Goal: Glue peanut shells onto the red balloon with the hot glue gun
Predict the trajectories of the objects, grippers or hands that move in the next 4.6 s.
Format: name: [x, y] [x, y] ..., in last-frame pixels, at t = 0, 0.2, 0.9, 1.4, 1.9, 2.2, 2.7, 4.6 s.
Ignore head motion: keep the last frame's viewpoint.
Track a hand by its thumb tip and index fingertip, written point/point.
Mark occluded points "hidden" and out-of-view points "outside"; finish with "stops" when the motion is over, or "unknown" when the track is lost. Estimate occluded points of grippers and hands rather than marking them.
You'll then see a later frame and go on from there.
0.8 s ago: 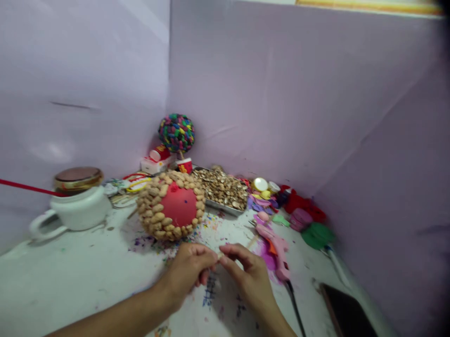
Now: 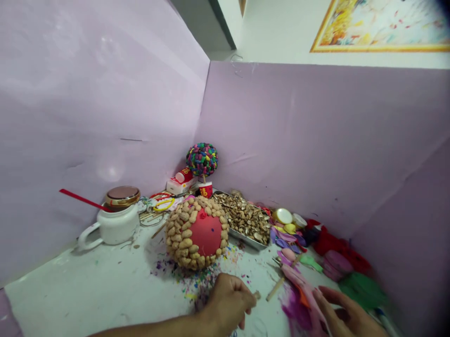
pink hot glue gun: [305, 292] [305, 292] [315, 293] [305, 289] [293, 285] [280, 291] [282, 291] [293, 329]
peanut shell: [257, 296] [263, 299] [278, 305] [278, 296] [262, 319] [256, 323] hidden [241, 290]
left hand: [252, 301]/[251, 305] [261, 302]/[260, 308] [277, 308]/[275, 313] [275, 300]/[274, 297] [256, 322]/[257, 325] [252, 331]/[252, 336] [255, 327]/outside [240, 292]/[237, 302]

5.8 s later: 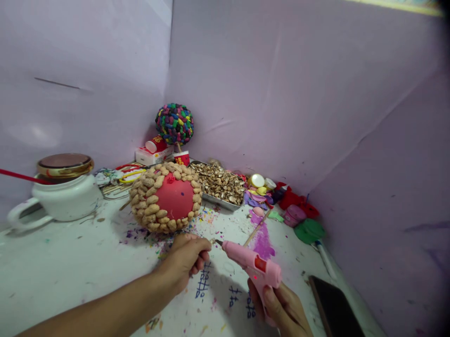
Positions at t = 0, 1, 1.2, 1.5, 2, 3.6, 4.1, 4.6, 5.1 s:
red balloon covered with peanut shells: [166, 198] [166, 198] [166, 198] [166, 198] [166, 198] [166, 198] [166, 198] [161, 199] [173, 215]
pink hot glue gun: [255, 266] [254, 268] [252, 268] [254, 268] [252, 268] [275, 230] [270, 236] stops
peanut shell: [212, 242] [212, 243] [212, 242] [212, 243] [213, 244] [215, 247] [145, 174] [128, 163] [148, 172]
left hand: [211, 245]/[205, 253] [212, 245]/[206, 253] [211, 245]/[206, 252] [211, 245]/[206, 253] [212, 247]/[208, 255] [213, 249]/[208, 257] [145, 168]/[144, 178] [130, 162]/[129, 171] [149, 173]/[147, 185]
right hand: [263, 283]/[242, 277] [262, 286]/[240, 282] [262, 284]/[239, 269] [262, 286]/[242, 278] [260, 284]/[237, 262] [277, 229]/[273, 238] [247, 212]/[247, 219] [194, 187]/[195, 183] [206, 211]/[209, 200]

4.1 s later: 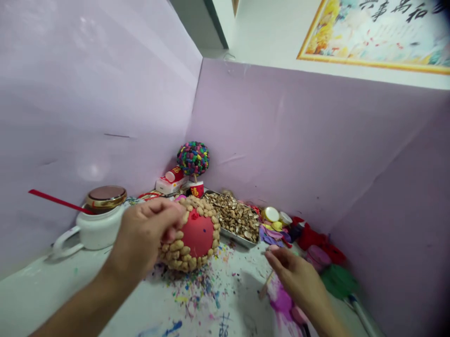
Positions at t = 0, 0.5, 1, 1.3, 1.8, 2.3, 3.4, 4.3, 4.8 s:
red balloon covered with peanut shells: [190, 235] [186, 234] [198, 252] [203, 255] [200, 258] [199, 260] [200, 260] stops
peanut shell: [185, 216] [162, 199] [179, 209] [185, 238] [192, 253] hidden hidden hidden hidden
left hand: [186, 211]/[183, 219] [164, 198]/[162, 206] [180, 210]/[177, 220] [181, 237]/[183, 243] [185, 262]/[187, 274] [184, 263]/[183, 282] unknown
right hand: [267, 253]/[268, 261] [215, 223]/[214, 217] [229, 251]/[228, 236] [225, 263]/[232, 245] [217, 274]/[231, 252] [214, 278]/[231, 253] [218, 275]/[232, 253] [206, 268]/[211, 271] [210, 265]/[208, 268]

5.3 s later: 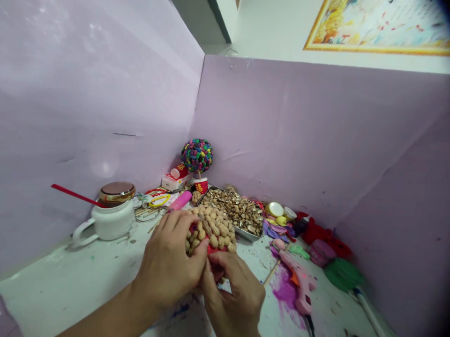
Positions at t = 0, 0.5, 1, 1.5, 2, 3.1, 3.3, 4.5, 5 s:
left hand: [201, 237]/[201, 222] [212, 235]/[218, 217] [212, 235]/[215, 216] [209, 235]/[213, 216] [210, 236]/[215, 217] [207, 236]/[213, 217] stops
right hand: [209, 260]/[206, 262] [230, 262]/[229, 262] [225, 254]/[225, 251] [224, 250]/[223, 247] [224, 250]/[223, 250] [225, 252]/[220, 248] [222, 251]/[220, 250] [224, 253]/[224, 250] [223, 247]/[220, 246]

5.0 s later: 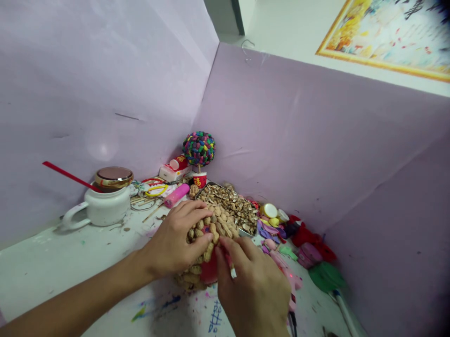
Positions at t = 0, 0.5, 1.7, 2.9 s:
right hand: [224, 244]/[220, 243] [226, 247]/[221, 247] [240, 246]/[237, 239] [221, 247]/[215, 240]

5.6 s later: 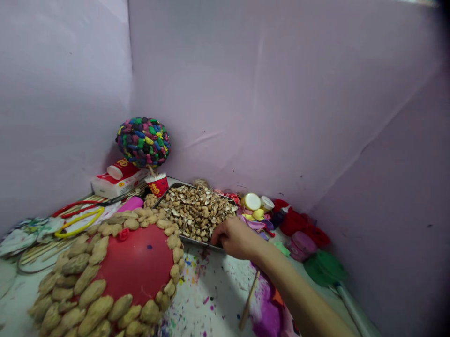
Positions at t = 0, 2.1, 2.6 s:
right hand: [224, 243]/[208, 248] [187, 225]/[184, 230] [196, 216]/[190, 217]

